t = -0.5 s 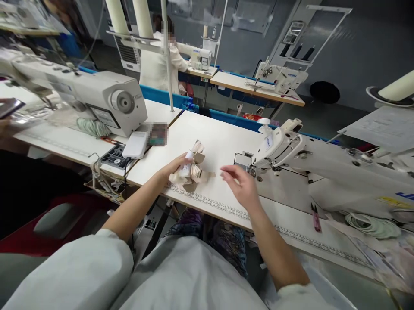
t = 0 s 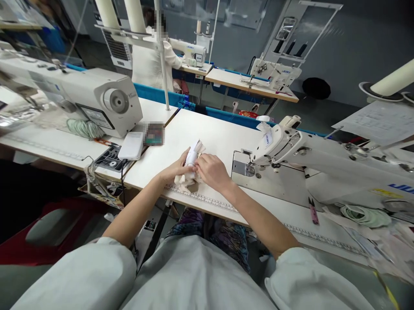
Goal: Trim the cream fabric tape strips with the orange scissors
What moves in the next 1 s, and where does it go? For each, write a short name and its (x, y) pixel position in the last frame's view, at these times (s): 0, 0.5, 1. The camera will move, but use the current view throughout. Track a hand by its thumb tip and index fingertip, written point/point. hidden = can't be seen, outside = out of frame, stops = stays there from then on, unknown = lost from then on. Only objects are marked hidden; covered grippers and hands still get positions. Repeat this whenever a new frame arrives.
bundle of cream fabric tape strips: (190, 169) (197, 170) (198, 173)
right hand: (196, 166)/(195, 165) (202, 166)/(203, 168) (214, 160)/(216, 162)

